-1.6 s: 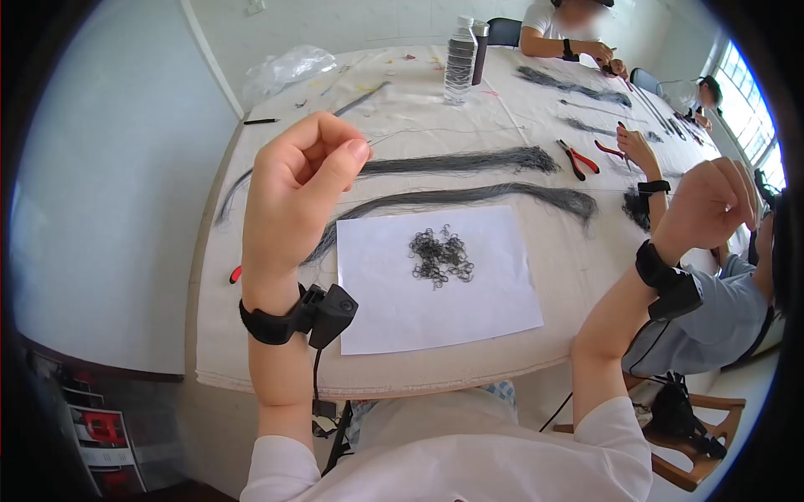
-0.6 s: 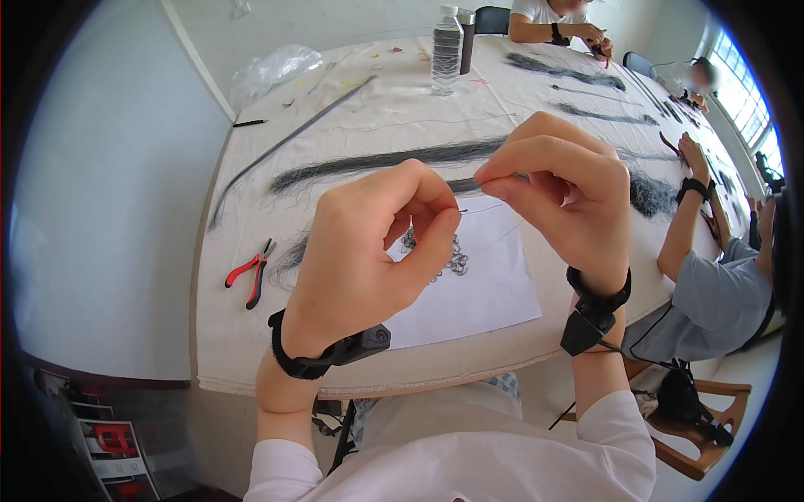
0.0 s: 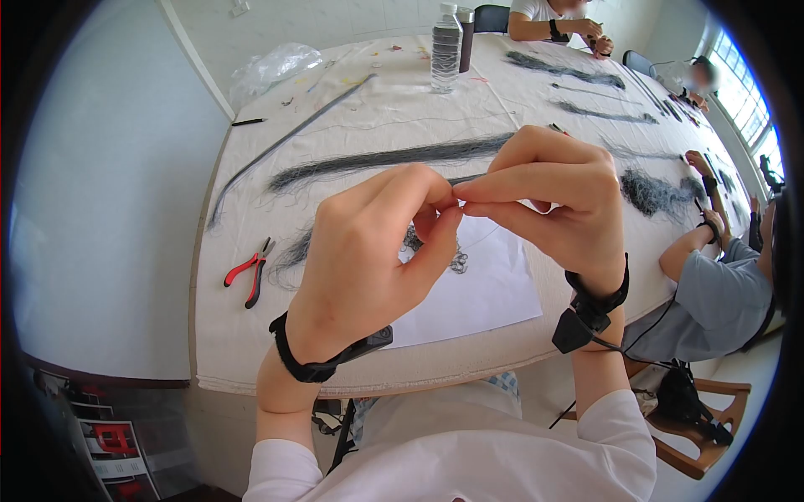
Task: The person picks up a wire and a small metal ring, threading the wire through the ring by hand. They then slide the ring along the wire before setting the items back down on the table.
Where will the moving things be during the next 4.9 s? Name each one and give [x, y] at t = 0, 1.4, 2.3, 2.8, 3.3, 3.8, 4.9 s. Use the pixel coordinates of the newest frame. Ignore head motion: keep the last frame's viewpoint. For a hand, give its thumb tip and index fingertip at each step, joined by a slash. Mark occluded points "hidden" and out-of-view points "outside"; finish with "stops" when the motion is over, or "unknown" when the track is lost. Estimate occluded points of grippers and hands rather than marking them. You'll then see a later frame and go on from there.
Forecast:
right hand: [480, 207]/[474, 187] [486, 198]/[480, 190] [495, 185]/[491, 178] [494, 198]/[487, 191] [486, 199]/[477, 185] [489, 205]/[480, 192] [487, 200]/[484, 190]

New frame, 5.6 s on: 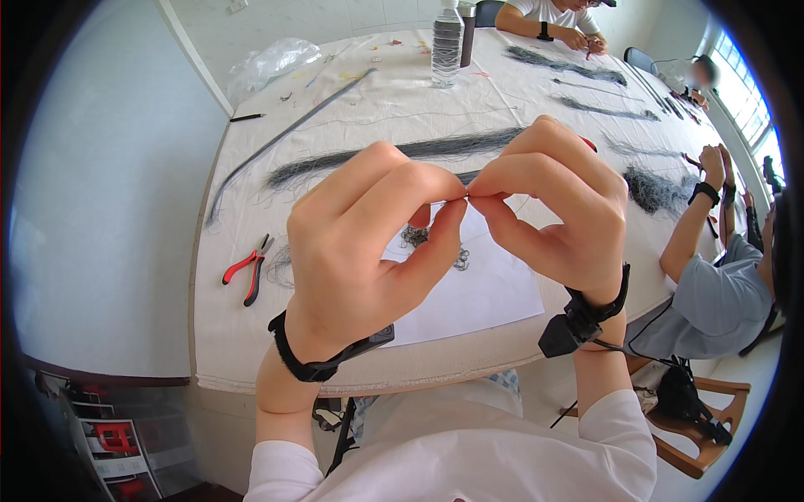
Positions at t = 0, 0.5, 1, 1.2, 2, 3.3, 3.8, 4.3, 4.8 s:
thin gray wire: [481, 235] [476, 196] [492, 206] [496, 210] [444, 193] [468, 208] [441, 202] [443, 204] [501, 209]
small dark metal hook ring: [466, 197] [460, 199] [471, 218] [478, 228] [439, 180] [445, 196] [437, 185] [442, 183] [480, 206]
left hand: [436, 201]/[448, 197] [431, 208]/[442, 199] [438, 217]/[448, 222] [446, 226]/[460, 226] [426, 188]/[418, 177] [416, 196]/[419, 196] [406, 186]/[417, 182] [420, 183]/[429, 181] [441, 203]/[457, 202]
right hand: [493, 197]/[490, 190] [490, 203]/[482, 183] [530, 176]/[502, 175] [538, 180]/[513, 177] [474, 216]/[464, 203] [471, 224]/[465, 226] [478, 239]/[458, 217] [484, 257]/[461, 223] [502, 264]/[486, 216]

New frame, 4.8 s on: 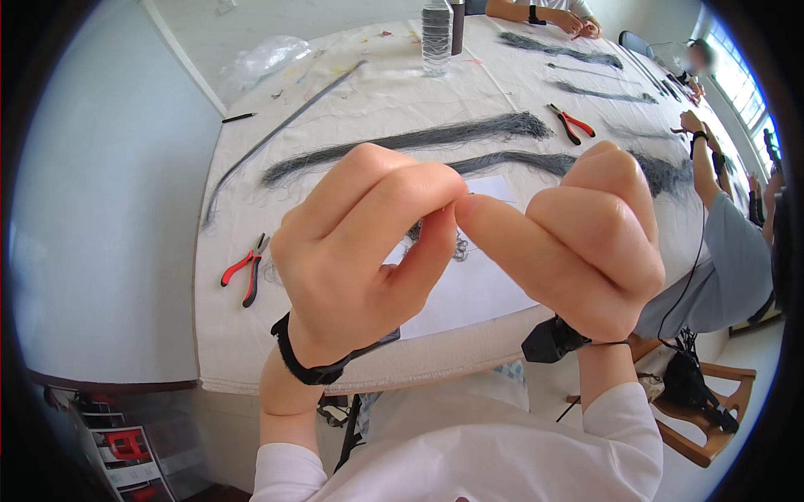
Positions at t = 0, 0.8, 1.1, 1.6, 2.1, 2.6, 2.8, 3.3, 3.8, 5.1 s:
thin gray wire: [492, 197] [469, 191] [498, 207] [489, 225] [489, 210] [474, 200] [474, 196] [486, 191] [503, 196] [493, 240]
small dark metal hook ring: [470, 195] [487, 212] [472, 204] [472, 221] [464, 209] [449, 211] [449, 208] [461, 197] hidden [473, 245]
left hand: [429, 193]/[444, 191] [451, 207]/[460, 206] [443, 201]/[445, 200] [447, 219]/[447, 213] [433, 202]/[440, 203] [435, 206]/[423, 204] [428, 203]/[423, 203] [429, 193]/[433, 194] [444, 209]/[461, 206] [428, 235]/[443, 241]
right hand: [497, 255]/[475, 205] [479, 181]/[474, 166] [481, 203]/[460, 194] [505, 206]/[506, 186] [531, 222]/[531, 214] [496, 244]/[475, 239] [489, 245]/[470, 238] [490, 271]/[473, 234] [506, 253]/[499, 206] [490, 257]/[476, 263]

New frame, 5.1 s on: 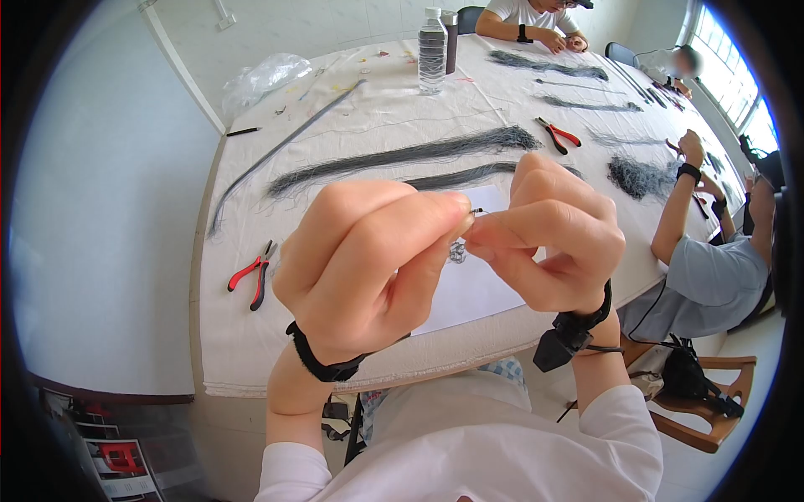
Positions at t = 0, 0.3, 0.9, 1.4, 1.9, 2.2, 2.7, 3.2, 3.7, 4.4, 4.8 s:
thin gray wire: [490, 211] [475, 222] [482, 224] [487, 202] [501, 224] [512, 223] [519, 239] [495, 267] [516, 228] [505, 255] [496, 228]
small dark metal hook ring: [476, 211] [473, 207] [482, 211] [495, 226] [487, 217] [497, 222] [500, 237] [501, 237] [486, 229] [491, 238] [494, 236]
left hand: [440, 209]/[455, 203] [443, 205]/[449, 198] [443, 212]/[461, 204] [467, 222]/[468, 221] [463, 211]/[454, 205] [464, 218]/[472, 211] [477, 228]/[472, 231] [473, 232]/[487, 226] [456, 222]/[449, 220] [474, 234]/[480, 228] [455, 228]/[457, 229]
right hand: [488, 232]/[478, 230] [489, 256]/[484, 249] [499, 248]/[501, 236] [492, 179]/[497, 158] [495, 250]/[494, 250] [525, 236]/[528, 231] [491, 243]/[493, 230] [521, 261]/[527, 234] [478, 223]/[485, 217] [517, 218]/[511, 194] [489, 211]/[485, 203]

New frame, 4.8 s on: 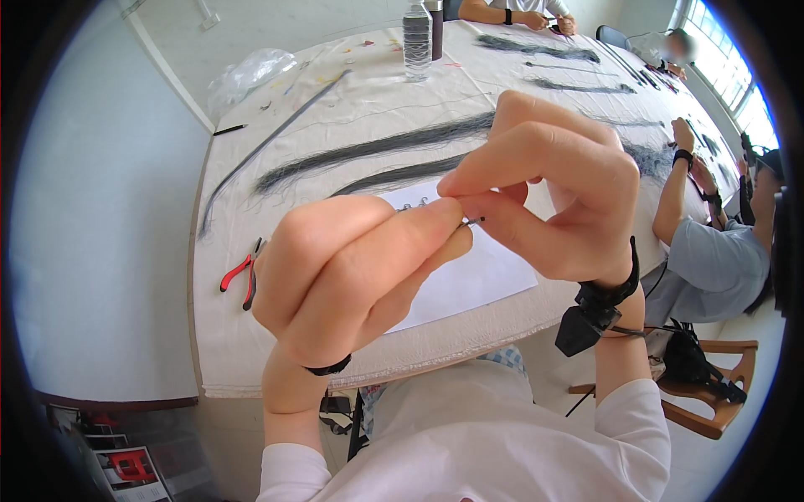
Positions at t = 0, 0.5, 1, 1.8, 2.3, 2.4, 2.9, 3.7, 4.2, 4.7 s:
thin gray wire: [475, 213] [496, 222] [463, 221] [474, 233] [479, 229] [477, 207] [465, 209] [473, 206] [488, 209] [479, 246]
small dark metal hook ring: [472, 222] [465, 216] [467, 211] [471, 202] [477, 203] [485, 217] [464, 198] [486, 223] [457, 205] [470, 202]
left hand: [431, 215]/[429, 217] [444, 213]/[447, 202] [452, 212]/[450, 199] [433, 197]/[442, 198] [426, 196]/[435, 193] [433, 207]/[440, 208] [431, 195]/[418, 193] [432, 209]/[433, 210] [415, 215]/[406, 213] [442, 197]/[433, 196]
right hand: [469, 196]/[462, 187] [476, 261]/[475, 247] [482, 197]/[481, 197] [495, 181]/[487, 170] [484, 182]/[479, 154] [476, 188]/[476, 165] [466, 221]/[468, 210] [483, 181]/[484, 161] [472, 239]/[473, 228] [502, 180]/[506, 177]

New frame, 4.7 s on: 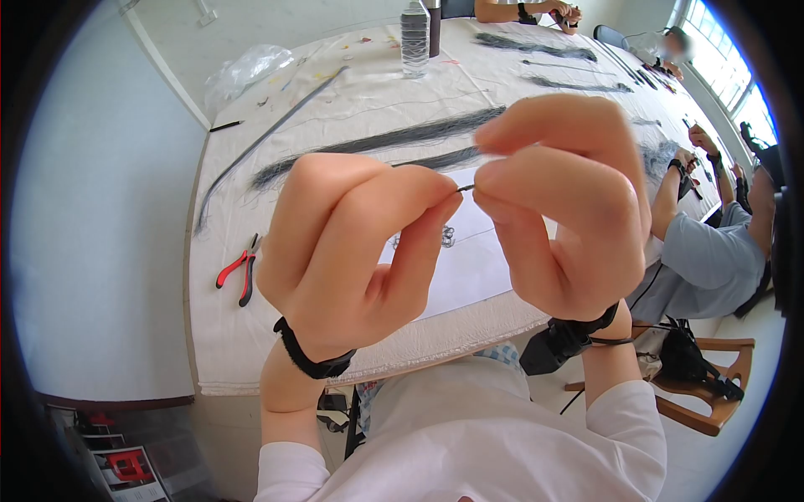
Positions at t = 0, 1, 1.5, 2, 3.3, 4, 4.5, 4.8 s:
thin gray wire: [475, 233] [470, 232] [461, 212] [510, 139] [473, 110] [503, 107] [500, 115] [479, 131]
small dark metal hook ring: [466, 188] [466, 181] [456, 178] [400, 167] [404, 157] [424, 154] [407, 141] [408, 151]
left hand: [437, 185]/[428, 183] [439, 185]/[431, 173] [426, 180]/[430, 171] [365, 187]/[367, 165] [384, 172]/[374, 160] [405, 166]/[389, 159] [393, 148]/[382, 151] [386, 150]/[387, 152]
right hand: [498, 168]/[502, 161] [485, 181]/[495, 166] [489, 202]/[479, 178] [657, 106]/[657, 95] [544, 74]/[541, 70] [601, 64]/[593, 58] [676, 92]/[670, 95] [567, 109]/[571, 87]

